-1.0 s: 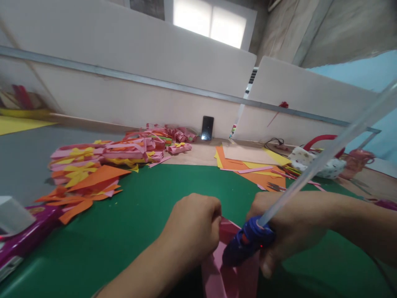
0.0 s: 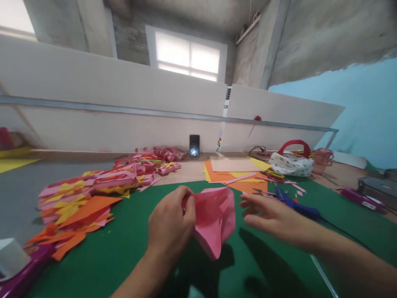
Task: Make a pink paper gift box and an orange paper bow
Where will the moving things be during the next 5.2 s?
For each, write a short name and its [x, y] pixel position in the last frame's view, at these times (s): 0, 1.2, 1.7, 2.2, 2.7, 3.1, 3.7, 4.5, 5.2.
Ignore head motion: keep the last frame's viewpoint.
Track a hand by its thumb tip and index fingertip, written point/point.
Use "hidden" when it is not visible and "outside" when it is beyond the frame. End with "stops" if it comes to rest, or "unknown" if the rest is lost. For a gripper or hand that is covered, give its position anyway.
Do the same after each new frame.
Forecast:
pink folded paper box: [213, 219] [204, 204] [205, 210] [207, 214] [206, 223] [207, 223] [204, 212] [197, 212] [199, 218]
blue hot glue gun: [294, 205] [294, 205] [294, 205] [294, 205] [294, 205] [294, 205] [294, 205] [287, 196] [238, 231]
left hand: [190, 198]/[193, 204] [200, 204]/[199, 202] [206, 211]/[203, 213] [202, 229]/[205, 220] [196, 234]/[195, 233] [206, 236]/[207, 233] [202, 216]/[201, 210] [194, 211]/[199, 211] [200, 215]/[208, 212]
right hand: [247, 215]/[239, 202] [208, 209]/[211, 210] [214, 214]/[223, 216] [217, 219]/[222, 222] [218, 227]/[223, 228] [220, 224]/[226, 225] [230, 199]/[225, 197] [286, 213]/[274, 203] [224, 246]/[228, 253]

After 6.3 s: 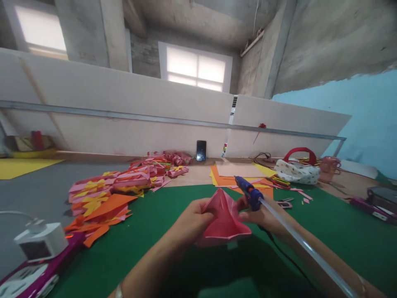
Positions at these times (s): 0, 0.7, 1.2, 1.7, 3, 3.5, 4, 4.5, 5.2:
pink folded paper box: [223, 219] [221, 229] [217, 231] [215, 234] [213, 230] [206, 231] [212, 218] [209, 223] [215, 192]
blue hot glue gun: [251, 194] [236, 200] [232, 205] [231, 207] [310, 212] [318, 214] stops
left hand: [222, 219]/[226, 217] [227, 230]/[233, 227] [224, 228]/[226, 230] [227, 230]/[220, 234] [224, 213]/[217, 223] [218, 214]/[203, 220] [217, 205]/[210, 218] [210, 219]/[207, 223] [212, 191]/[208, 196]
right hand: [238, 216]/[240, 208] [228, 223]/[236, 214] [230, 231]/[233, 217] [225, 231]/[230, 219] [318, 211]/[308, 208] [206, 204]/[213, 212] [214, 198]/[222, 204] [214, 220]/[220, 219] [222, 194]/[221, 195]

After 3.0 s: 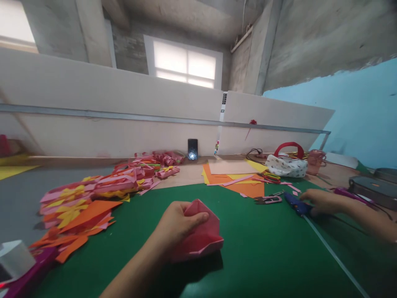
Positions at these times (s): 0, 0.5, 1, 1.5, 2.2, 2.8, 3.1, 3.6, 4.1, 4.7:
pink folded paper box: [201, 233] [194, 234] [201, 220] [198, 225] [204, 192] [200, 202] [203, 204] [205, 202] [205, 212] [208, 223]
left hand: [212, 214]/[206, 224] [206, 216]/[190, 223] [205, 206]/[199, 220] [199, 221]/[196, 224] [199, 192]/[197, 196] [211, 211]/[198, 192] [208, 216]/[203, 192] [207, 219]/[198, 185] [205, 193]/[211, 198] [205, 199]/[213, 203]
right hand: [306, 204]/[297, 201] [194, 206]/[201, 213] [203, 199]/[212, 204] [203, 221]/[209, 220] [211, 194]/[210, 195] [204, 197]/[203, 196] [205, 195]/[209, 204] [204, 194]/[204, 202] [204, 198]/[199, 200] [202, 206]/[199, 207]

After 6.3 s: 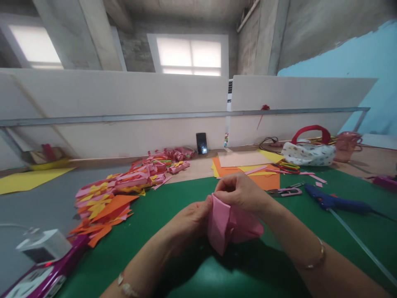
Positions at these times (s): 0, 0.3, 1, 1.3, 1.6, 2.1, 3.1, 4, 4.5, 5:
pink folded paper box: [230, 223] [229, 224] [203, 188] [209, 195] [210, 194] [205, 199] [209, 202] [214, 210] [221, 222] [220, 222]
left hand: [217, 197]/[229, 214] [217, 194]/[218, 196] [186, 180]/[185, 180] [201, 185]/[191, 175] [209, 205]/[209, 185] [201, 194]/[192, 179] [195, 200]/[195, 178] [202, 203]/[209, 184] stops
right hand: [216, 197]/[217, 200] [214, 196]/[214, 193] [213, 192]/[210, 189] [217, 189]/[219, 196] [220, 188]/[227, 197] [214, 198]/[216, 204] [212, 197]/[213, 207] [221, 196]/[221, 200] [219, 199]/[221, 211] [215, 195]/[216, 208]

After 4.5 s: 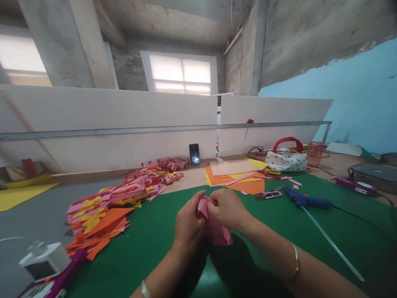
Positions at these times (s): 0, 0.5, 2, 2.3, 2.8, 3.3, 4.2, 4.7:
pink folded paper box: [215, 223] [213, 224] [215, 228] [217, 229] [212, 224] [209, 218] [204, 212] [218, 215]
left hand: [200, 210]/[205, 192] [199, 207]/[204, 192] [205, 207]/[208, 208] [205, 210]/[213, 206] [207, 214]/[212, 199] [212, 210]/[214, 201] [204, 210]/[207, 197] [215, 209]/[215, 194]
right hand: [212, 203]/[213, 213] [208, 200]/[210, 212] [213, 206]/[221, 216] [214, 207]/[218, 217] [219, 221]/[218, 226] [217, 242]/[207, 231] [211, 218]/[205, 215] [224, 212]/[214, 208]

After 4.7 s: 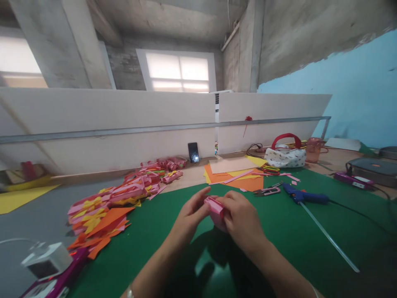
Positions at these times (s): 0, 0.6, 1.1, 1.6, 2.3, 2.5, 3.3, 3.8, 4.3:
pink folded paper box: [216, 212] [225, 220] [226, 221] [229, 221] [238, 231] [237, 242] [230, 243] [244, 247] [243, 244]
left hand: [213, 206]/[213, 191] [217, 208]/[220, 205] [220, 209]/[223, 209] [221, 209]/[224, 211] [209, 193]/[230, 200] [206, 205]/[220, 204] [238, 248]/[225, 232] [243, 249]/[226, 229] [227, 247]/[216, 225]
right hand: [223, 209]/[212, 206] [227, 209]/[216, 211] [228, 208]/[220, 214] [231, 206]/[224, 213] [236, 206]/[233, 210] [239, 216]/[231, 220] [242, 240]/[237, 248] [252, 255]/[237, 224] [319, 202]/[297, 193]

